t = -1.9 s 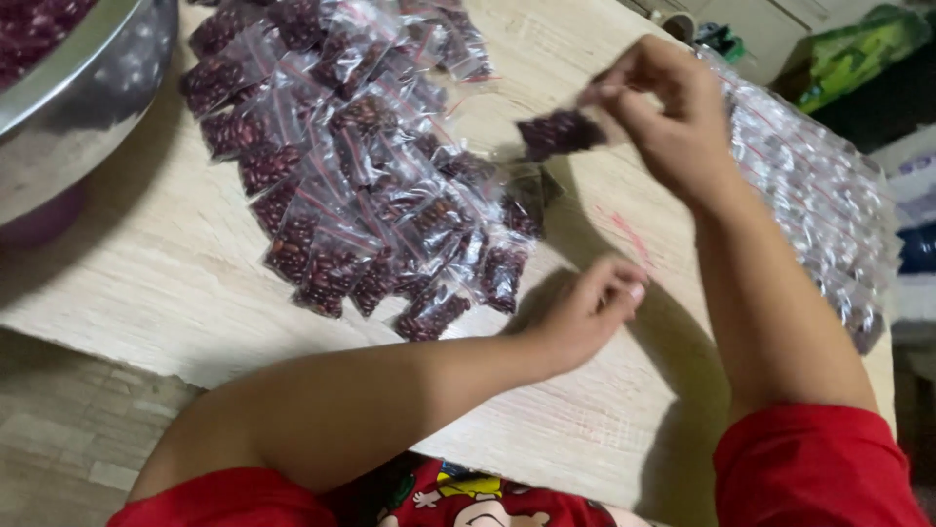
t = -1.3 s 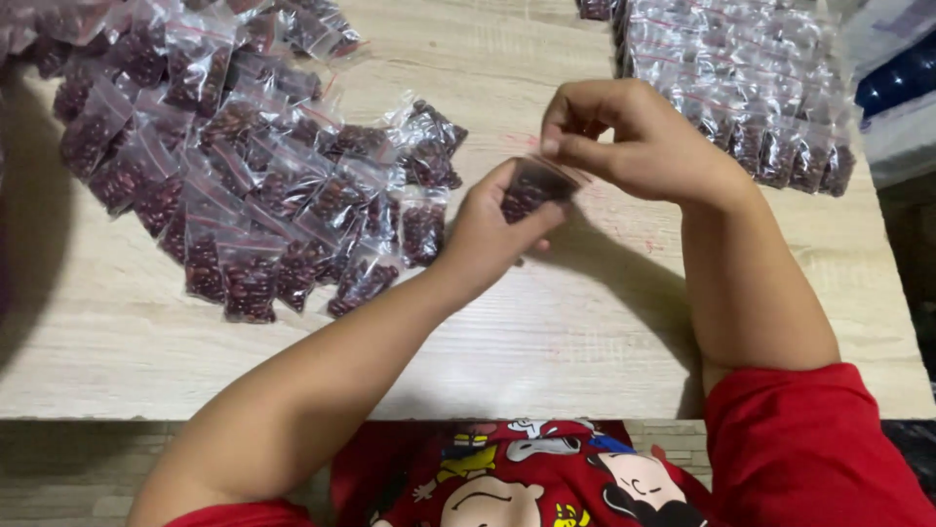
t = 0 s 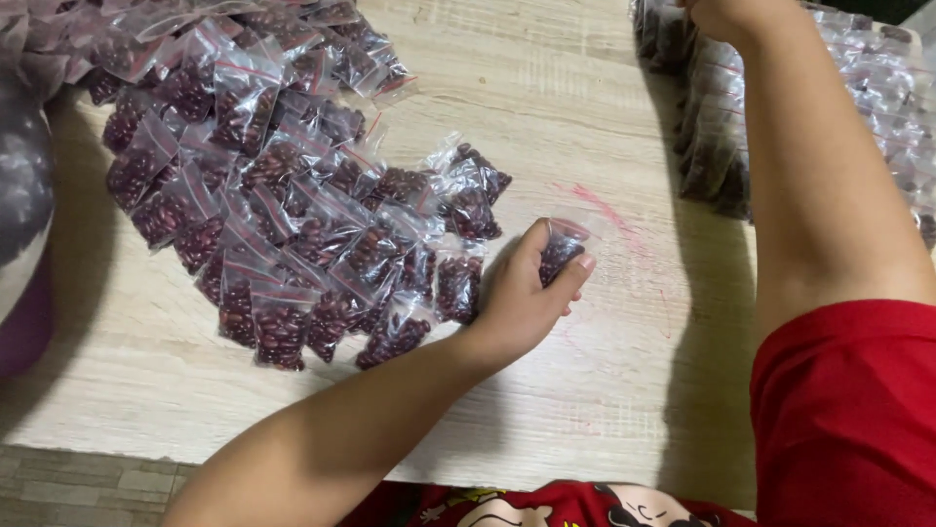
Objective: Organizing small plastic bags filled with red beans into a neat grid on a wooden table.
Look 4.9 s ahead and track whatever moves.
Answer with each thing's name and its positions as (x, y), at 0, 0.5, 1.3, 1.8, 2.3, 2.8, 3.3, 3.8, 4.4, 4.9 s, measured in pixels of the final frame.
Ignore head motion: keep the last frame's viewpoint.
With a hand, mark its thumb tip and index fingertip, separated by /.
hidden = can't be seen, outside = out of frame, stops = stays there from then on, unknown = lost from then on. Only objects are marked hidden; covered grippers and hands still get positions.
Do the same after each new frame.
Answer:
small bag of red beans: (560, 249) (557, 243) (638, 60) (670, 52) hidden hidden hidden hidden hidden hidden
small bag of red beans: (480, 171) (480, 171) (480, 171) (480, 171) (480, 171) (483, 163) (559, 214) (556, 225) (657, 86) (658, 84)
left hand: (586, 258)/(584, 240) (579, 255)/(576, 230) (600, 278)/(595, 241) (599, 287)/(607, 272) (601, 289)/(608, 277) (599, 278)/(597, 253) (581, 243)/(568, 223) (577, 247)/(564, 253) (598, 282)/(600, 286) (598, 291)/(602, 293)

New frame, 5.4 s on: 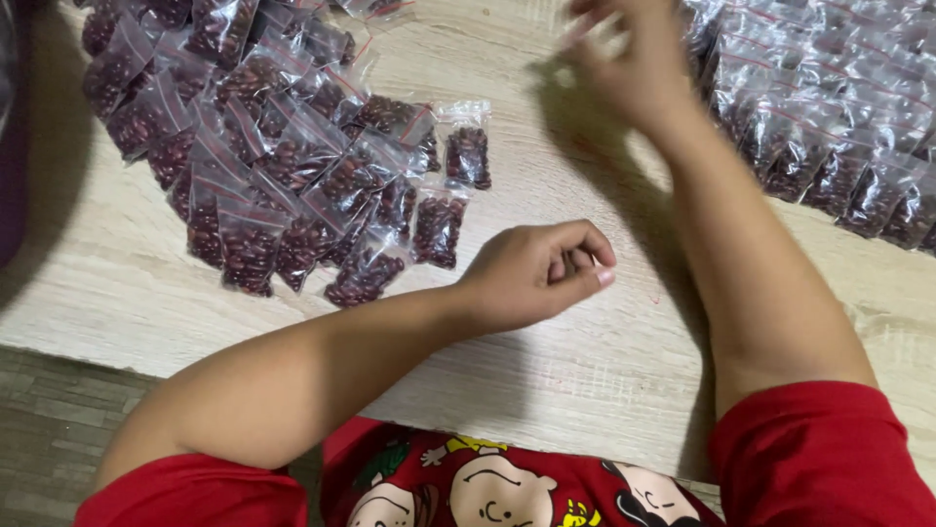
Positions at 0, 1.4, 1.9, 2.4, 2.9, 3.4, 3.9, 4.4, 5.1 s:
small bag of red beans: (467, 152) (576, 187) (686, 82) (688, 68) (622, 99) (622, 99) hidden hidden hidden
small bag of red beans: (395, 119) (395, 119) (395, 119) (395, 119) (395, 119) (390, 132) (553, 133) (597, 150) (677, 89)
left hand: (607, 279)/(605, 274) (571, 197)/(564, 172) (571, 212)/(565, 168) (583, 232)/(587, 209) (607, 293)/(623, 276) (612, 313)/(625, 304) (544, 186)/(521, 159) (551, 193)/(557, 170) (552, 201)/(560, 189)

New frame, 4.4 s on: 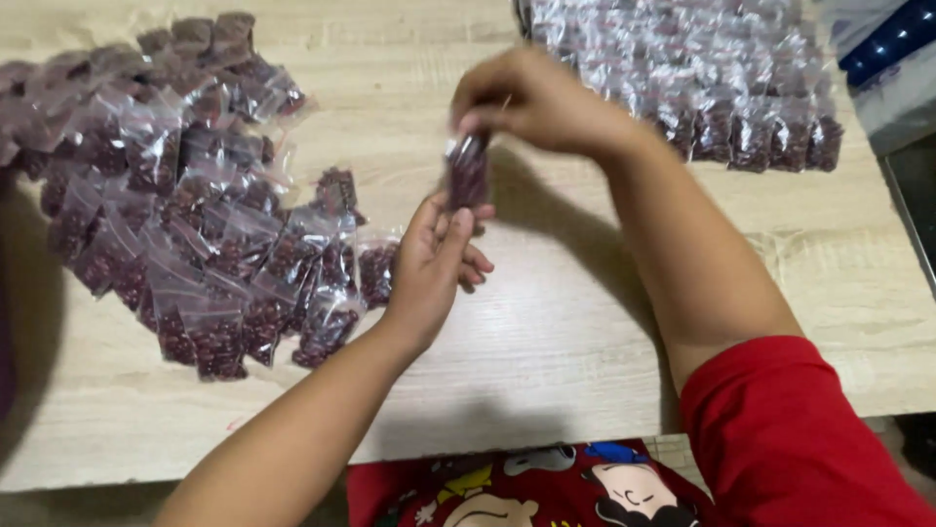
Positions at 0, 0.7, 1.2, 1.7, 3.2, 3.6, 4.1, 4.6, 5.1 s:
small bag of red beans: (468, 168) (554, 99) (530, 120) (530, 120) hidden hidden hidden hidden hidden
small bag of red beans: (297, 249) (297, 249) (297, 249) (298, 257) hidden (543, 135) (543, 135) hidden hidden
small bag of red beans: hidden hidden hidden hidden (332, 273) (332, 264) (328, 258) outside outside
left hand: (463, 213)/(468, 193) (469, 220)/(476, 208) (544, 319)/(553, 311) (533, 310)/(530, 328) (548, 326)/(543, 327) (556, 340)/(574, 321) (561, 341)/(583, 327) (557, 334)/(557, 340) (551, 317)/(546, 327)
right hand: (464, 128)/(461, 131) (582, 54)/(560, 65) (394, 170)/(375, 160) (317, 234)/(325, 219) (481, 127)/(476, 127) (348, 246)/(348, 218) (346, 240)/(351, 237) outside outside

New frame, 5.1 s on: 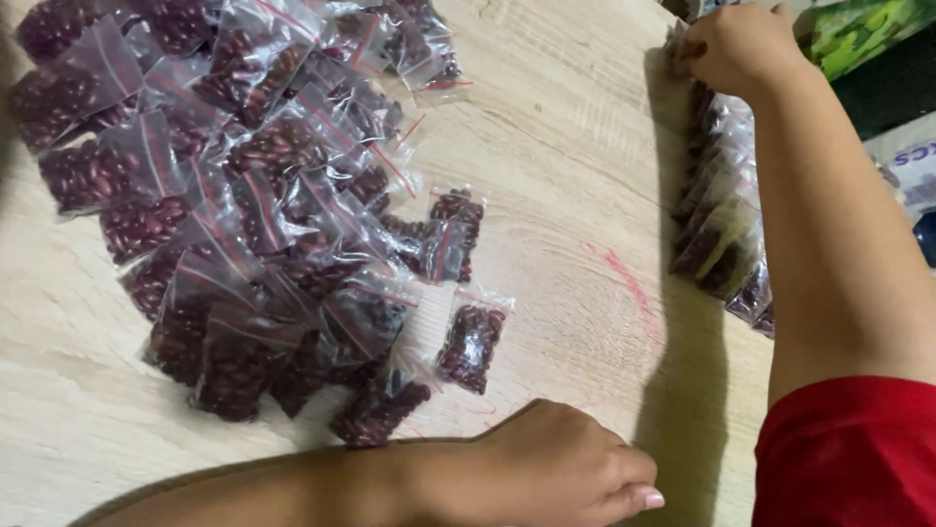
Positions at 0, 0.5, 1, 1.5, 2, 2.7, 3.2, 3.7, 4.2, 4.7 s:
small bag of red beans: (456, 227) (456, 227) (456, 227) (446, 229) (556, 249) (629, 382) (647, 366) (692, 95) (674, 83) (679, 78)
left hand: (654, 499)/(621, 485) (657, 504)/(626, 490) (652, 507)/(626, 487) (653, 505)/(630, 486) (627, 392)/(627, 394) (637, 369)/(614, 337) (640, 376)/(613, 358) (638, 397)/(633, 388) stops
right hand: (696, 59)/(687, 57) (584, 102)/(571, 92) (473, 195)/(474, 175) (475, 186)/(474, 192) (593, 218)/(597, 215) (667, 357)/(643, 338) (695, 299)/(685, 295) (715, 58)/(715, 28) (706, 42)/(680, 61) (726, 40)/(694, 54)

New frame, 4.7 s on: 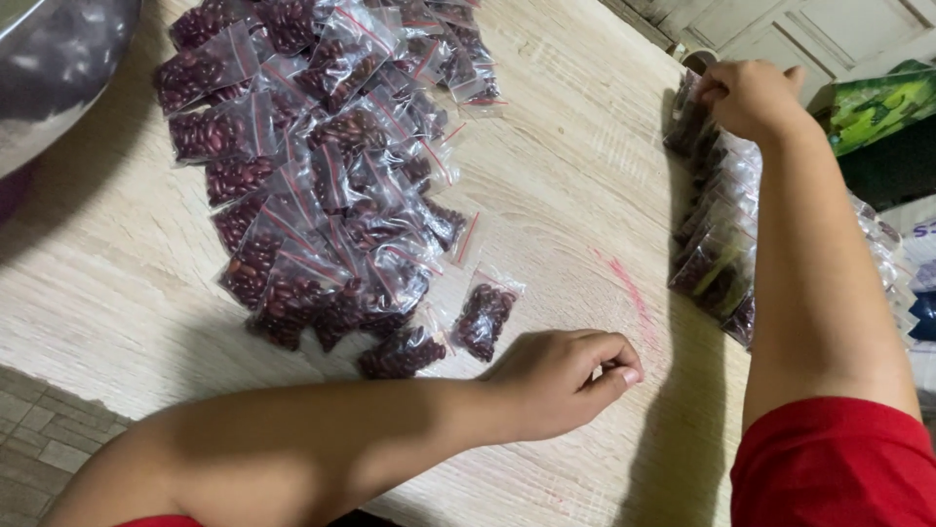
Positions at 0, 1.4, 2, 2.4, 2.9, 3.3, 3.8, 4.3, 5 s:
small bag of red beans: (445, 227) (604, 205) (598, 298) (700, 137) (692, 130) (682, 131) hidden hidden hidden
small bag of red beans: hidden hidden hidden (420, 172) (420, 172) (420, 172) (420, 172) (576, 183) (620, 331)
left hand: (632, 377)/(630, 376) (635, 368)/(610, 313) (609, 326)/(593, 322) (624, 347)/(625, 336) (624, 353)/(623, 352) (620, 357)/(622, 354) (637, 395)/(640, 394) (640, 360)/(631, 353) (628, 339)/(615, 319)
right hand: (733, 97)/(705, 107) (620, 194)/(629, 181) (613, 264)/(615, 257) (727, 112)/(712, 118) (743, 108)/(706, 112) (690, 149)/(698, 128) (477, 171)/(484, 177) (589, 165)/(590, 176) (650, 310)/(642, 302)

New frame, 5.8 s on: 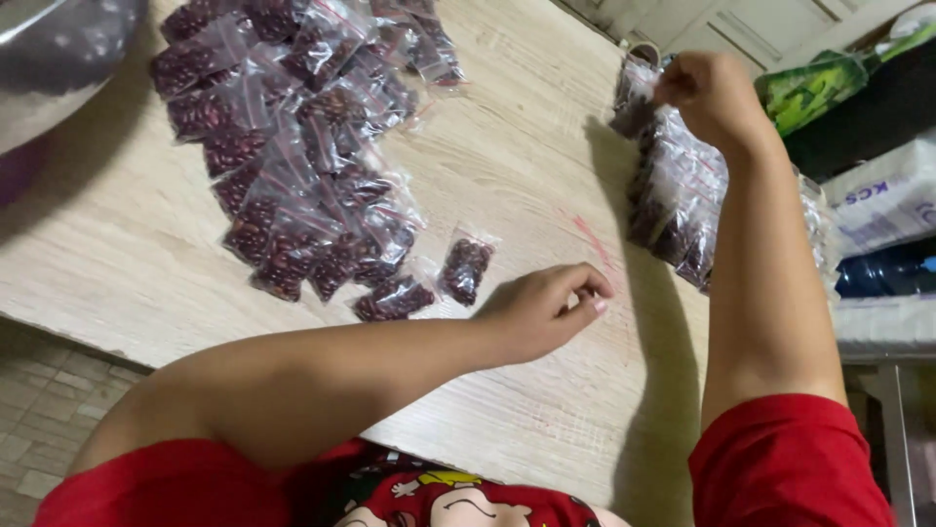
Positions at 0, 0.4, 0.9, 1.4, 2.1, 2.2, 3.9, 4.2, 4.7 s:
small bag of red beans: (361, 187) (361, 187) (361, 187) (438, 171) (576, 248) (573, 248) hidden (637, 149) (637, 149)
left hand: (601, 306)/(606, 298) (601, 312)/(604, 311) (609, 344)/(608, 346) (616, 334)/(615, 335) (597, 265)/(588, 231) (595, 268)/(585, 231) (596, 349)/(605, 334) (611, 382)/(608, 375) (614, 357)/(621, 354)
right hand: (680, 92)/(659, 96) (690, 111)/(653, 111) (506, 120)/(496, 123) (466, 161)/(471, 166) (593, 218)/(586, 225) (592, 215)/(586, 219) unknown

